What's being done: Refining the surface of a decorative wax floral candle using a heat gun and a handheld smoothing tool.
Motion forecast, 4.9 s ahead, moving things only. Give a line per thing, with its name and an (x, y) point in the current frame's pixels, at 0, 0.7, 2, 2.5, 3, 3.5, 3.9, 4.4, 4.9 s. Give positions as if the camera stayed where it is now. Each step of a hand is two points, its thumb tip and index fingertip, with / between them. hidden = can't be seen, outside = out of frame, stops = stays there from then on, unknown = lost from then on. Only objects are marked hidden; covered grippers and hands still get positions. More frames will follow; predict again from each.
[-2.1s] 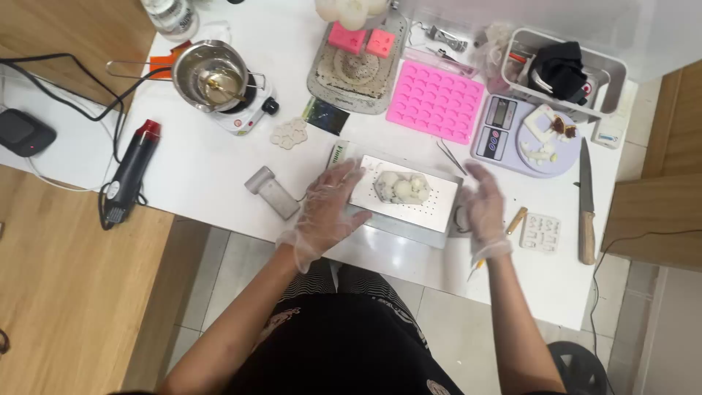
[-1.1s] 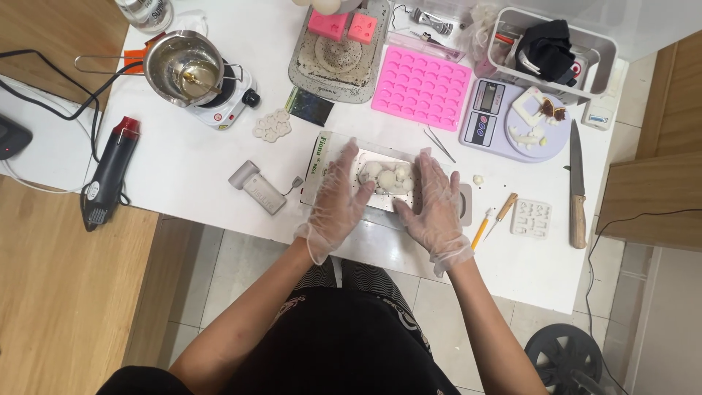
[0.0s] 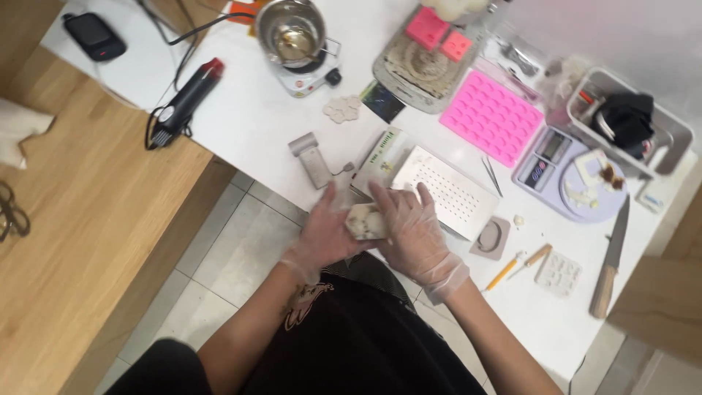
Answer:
white wax floral candle in octagonal dish: (369, 223) (161, 136) (247, 65) (260, 45) (177, 80) (99, 209) (134, 199) (185, 186) (190, 192)
gray handheld blower tool: (311, 160) (293, 159) (301, 147) (301, 147) (301, 147) (297, 117) (286, 184) (238, 266) (218, 294)
left hand: (326, 178)/(383, 202) (107, 115)/(171, 119) (199, 11)/(266, 53) (198, 4)/(275, 48) (90, 51)/(180, 58) (27, 209)/(110, 183) (70, 188)/(145, 165) (128, 167)/(207, 152) (131, 173)/(202, 156)
right hand: (380, 248)/(372, 181) (309, 171)/(310, 169) unknown

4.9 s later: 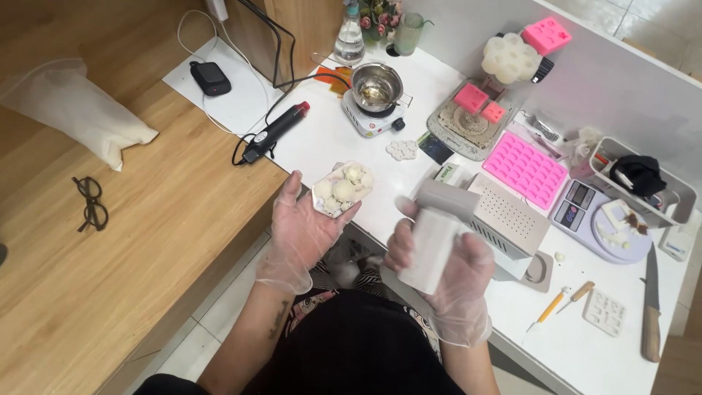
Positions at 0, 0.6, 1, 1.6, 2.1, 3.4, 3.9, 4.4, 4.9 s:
gray handheld blower tool: (437, 233) (410, 232) (407, 227) (417, 229) (428, 235) (399, 244) (416, 226) (410, 228) (383, 239)
right hand: (477, 229)/(411, 212) (428, 234)/(384, 209) (382, 260)/(385, 225) (378, 255)/(413, 213) (390, 253)/(405, 220) (368, 252)/(381, 238) (382, 240)/(396, 221) (378, 242)/(392, 221) (359, 256)/(370, 233)

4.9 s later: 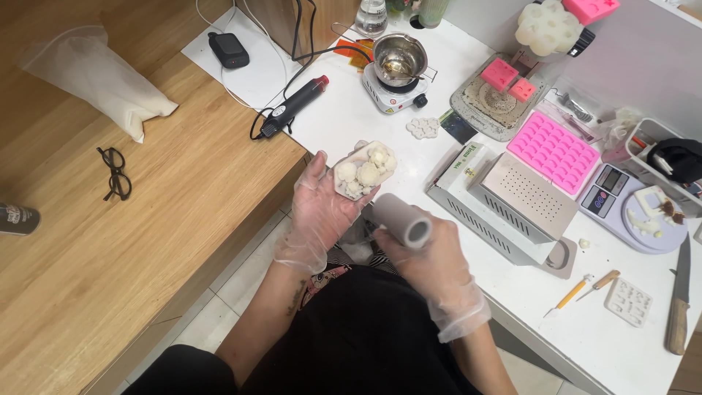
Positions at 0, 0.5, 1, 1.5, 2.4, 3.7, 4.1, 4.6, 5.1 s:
gray handheld blower tool: (403, 223) (409, 195) (393, 216) (426, 204) (408, 219) (424, 201) (419, 213) (415, 213) (405, 215)
left hand: (315, 151)/(357, 151) (322, 150)/(363, 152) (318, 150)/(362, 152) (312, 149)/(358, 151) (314, 151)/(355, 151) (311, 149)/(355, 152) (308, 148)/(354, 148) (306, 147)/(355, 148) (305, 145)/(349, 138)
right hand: (376, 240)/(388, 218) (382, 212)/(397, 193) (368, 232)/(383, 211) (391, 220)/(403, 211) (382, 237)/(396, 217) (392, 224)/(407, 203) (391, 231)/(404, 216) (392, 233)/(404, 208) (380, 232)/(394, 205)

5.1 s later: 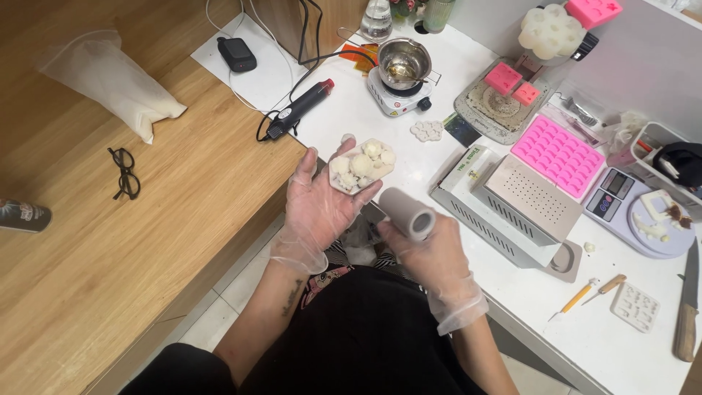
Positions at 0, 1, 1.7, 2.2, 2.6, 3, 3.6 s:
gray handheld blower tool: (407, 215) (404, 213) (397, 214) (382, 220) (384, 193) (377, 188) (378, 195)
left hand: (309, 145)/(352, 139) (317, 147)/(360, 145) (321, 151)/(358, 152) (323, 151)/(361, 156) (323, 155)/(354, 160) (323, 156)/(356, 159) (322, 152)/(358, 156)
right hand: (382, 232)/(396, 205) (376, 229)/(389, 208) (374, 230)/(388, 207) (365, 239)/(378, 216) (374, 216)/(386, 193) (369, 213)/(378, 191) (367, 218)/(376, 192)

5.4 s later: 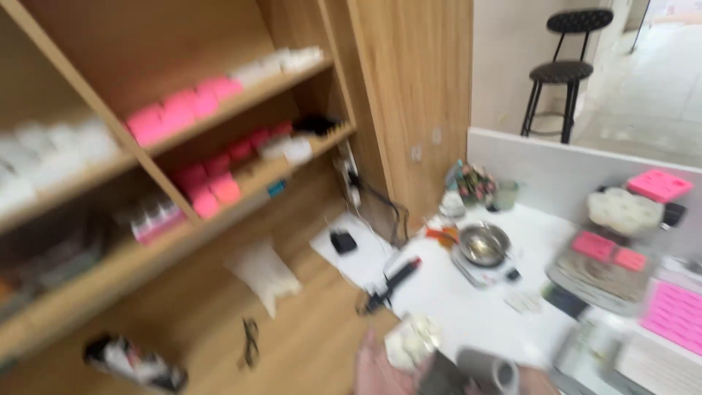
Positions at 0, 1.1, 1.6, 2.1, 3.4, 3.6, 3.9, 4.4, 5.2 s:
white wax floral candle in octagonal dish: (414, 342) (451, 348) (458, 357) (457, 363) (452, 356) (452, 358) stops
gray handheld blower tool: (487, 372) (532, 386) outside (502, 373) outside outside (517, 390) (515, 394) outside
left hand: (371, 326)/(413, 316) (408, 327)/(442, 319) (421, 335)/(451, 331) (426, 338)/(452, 337) (407, 340)/(442, 333) stops
right hand: outside/(483, 372) outside/(505, 386) outside outside/(485, 368) outside outside outside/(507, 390) stops

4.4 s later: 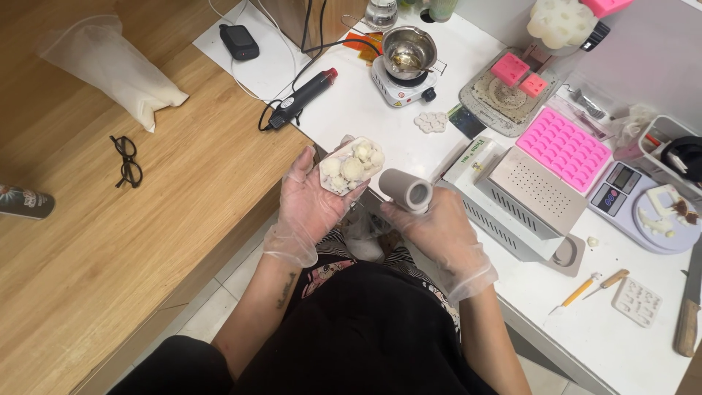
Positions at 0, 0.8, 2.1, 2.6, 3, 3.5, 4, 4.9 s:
white wax floral candle in octagonal dish: (351, 166) (352, 166) (361, 177) (362, 174) (362, 177) (362, 183) (365, 189) (350, 166)
gray handheld blower tool: (406, 191) (406, 193) (410, 185) (382, 202) (394, 177) (393, 160) (381, 156) (386, 174)
left hand: (306, 145)/(347, 142) (306, 145)/(347, 141) (326, 151)/(361, 151) (327, 154)/(361, 152) (329, 155)/(365, 151) (332, 152)/(366, 154) (344, 157)/(367, 163) (312, 152)/(348, 149)
right hand: (385, 212)/(401, 190) (387, 216)/(398, 193) (388, 209)/(401, 187) (369, 228)/(383, 200) (375, 204)/(391, 182) (410, 195)/(403, 175) (391, 189)/(400, 185) (370, 198)/(379, 174)

